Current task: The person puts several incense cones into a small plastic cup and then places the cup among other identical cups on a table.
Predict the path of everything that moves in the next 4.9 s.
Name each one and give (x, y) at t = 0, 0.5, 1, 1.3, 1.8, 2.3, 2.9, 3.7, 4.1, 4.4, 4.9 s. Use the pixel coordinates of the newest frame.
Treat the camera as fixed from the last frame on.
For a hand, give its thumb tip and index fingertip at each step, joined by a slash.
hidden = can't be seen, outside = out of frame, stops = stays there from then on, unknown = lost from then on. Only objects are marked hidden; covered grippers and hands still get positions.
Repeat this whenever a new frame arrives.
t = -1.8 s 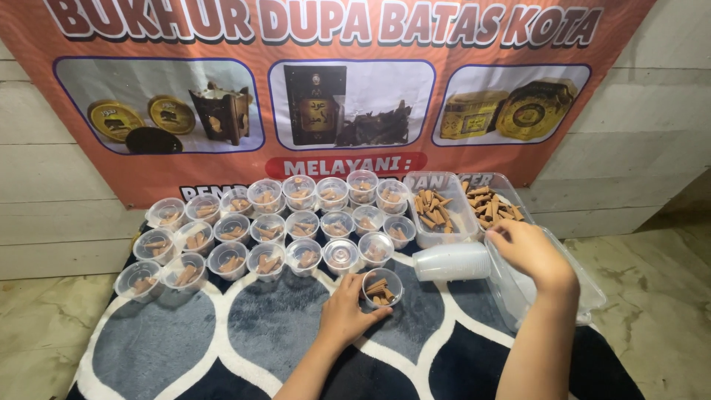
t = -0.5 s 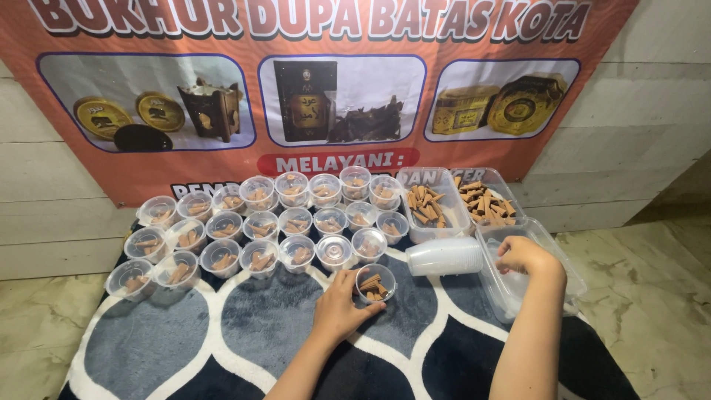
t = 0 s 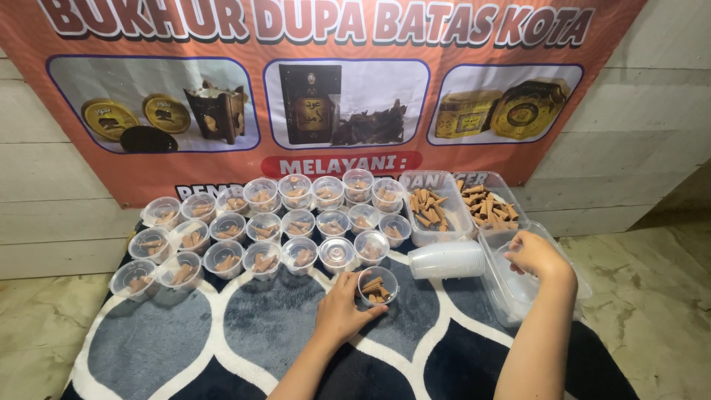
small clear plastic cup with incense cones: (377, 288) (376, 288) (378, 288) (376, 286) (372, 287) (369, 287) (367, 291) (367, 294) (367, 294) (366, 291) (361, 285)
round clear plastic lid: (511, 251) (497, 235) (378, 254) (375, 278) (372, 280) (369, 281) (367, 283) (367, 286) (367, 286) (365, 283) (360, 276)
left hand: (387, 308)/(369, 272) (387, 309)/(369, 273) (389, 309)/(369, 276) (387, 304)/(366, 269) (379, 304)/(372, 266) (377, 291)/(365, 263) (360, 279)/(370, 266) (361, 277)/(368, 270) (361, 276)/(368, 270) (358, 276)/(358, 265) (345, 272)/(346, 268)
right hand: (509, 254)/(513, 253) (511, 227)/(504, 228) (390, 263)/(386, 254) (389, 268)/(385, 264) (389, 273)/(387, 272) (388, 277)/(383, 274) (368, 278)/(365, 272) (366, 277)/(373, 278) (365, 277)/(374, 279) (367, 272)/(375, 277) (370, 273)/(378, 275)

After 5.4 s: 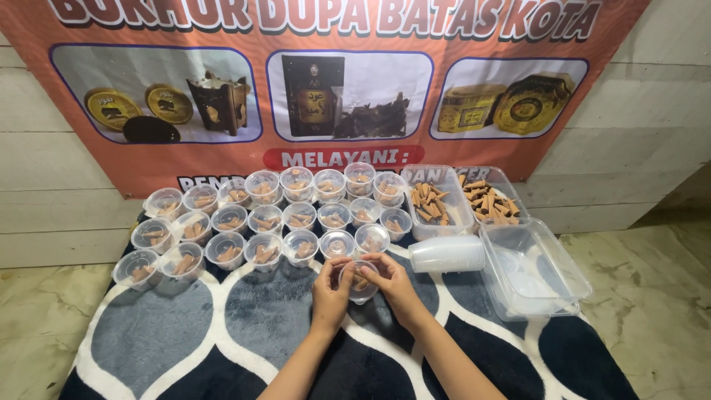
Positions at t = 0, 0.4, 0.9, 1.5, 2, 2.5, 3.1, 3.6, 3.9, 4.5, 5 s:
left hand: (354, 266)/(353, 263) (354, 266)/(354, 265) (357, 265)/(351, 258) (347, 264)/(350, 259) (356, 265)/(355, 261) (356, 265)/(351, 259) (349, 268)/(340, 256) (353, 267)/(346, 258) stops
right hand: (361, 270)/(360, 260) (360, 271)/(360, 261) (365, 263)/(367, 256) (357, 270)/(368, 261) (358, 269)/(356, 258) (360, 268)/(356, 258) (369, 262)/(366, 256) (361, 267)/(363, 255) (363, 264)/(360, 248) (362, 263)/(363, 258) (374, 257)/(375, 260)

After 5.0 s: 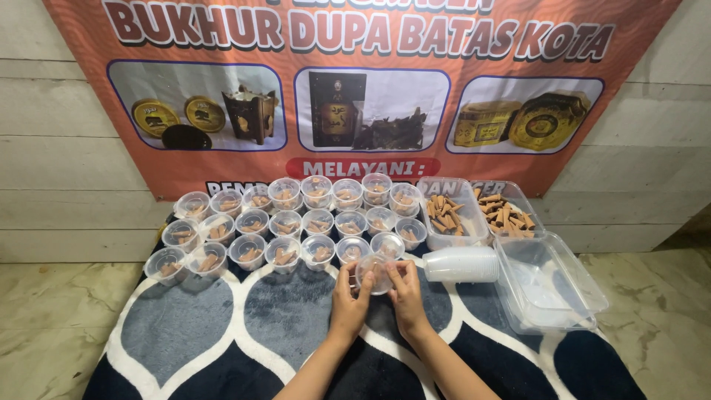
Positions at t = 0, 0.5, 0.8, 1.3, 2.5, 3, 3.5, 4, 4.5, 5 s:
right hand: (388, 266)/(389, 268) (375, 272)/(377, 260) (372, 274)/(370, 263) (375, 273)/(374, 264) (373, 275)/(372, 266) (390, 265)/(390, 259) (380, 270)/(389, 272) (370, 277)/(369, 267) (371, 276)/(371, 266) (381, 269)/(381, 262)

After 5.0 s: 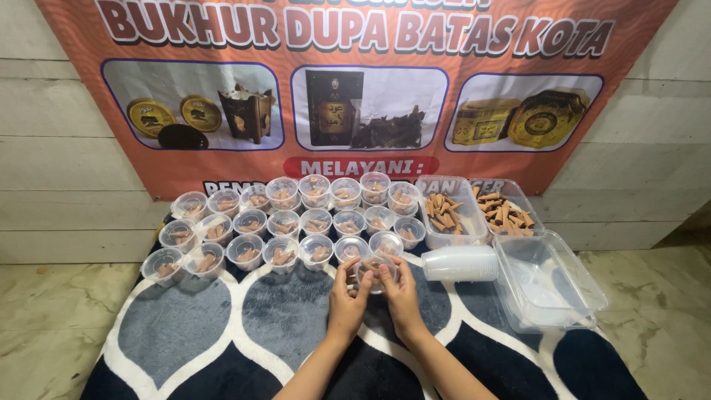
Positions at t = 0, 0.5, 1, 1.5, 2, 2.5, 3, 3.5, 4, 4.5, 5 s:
right hand: (380, 267)/(380, 260) (372, 273)/(377, 268) (370, 273)/(368, 267) (385, 264)/(384, 264) (374, 273)/(379, 265) (370, 274)/(371, 263) (375, 271)/(377, 262) (374, 272)/(383, 268) (367, 277)/(369, 262) (367, 277)/(372, 265) (373, 272)/(380, 265)

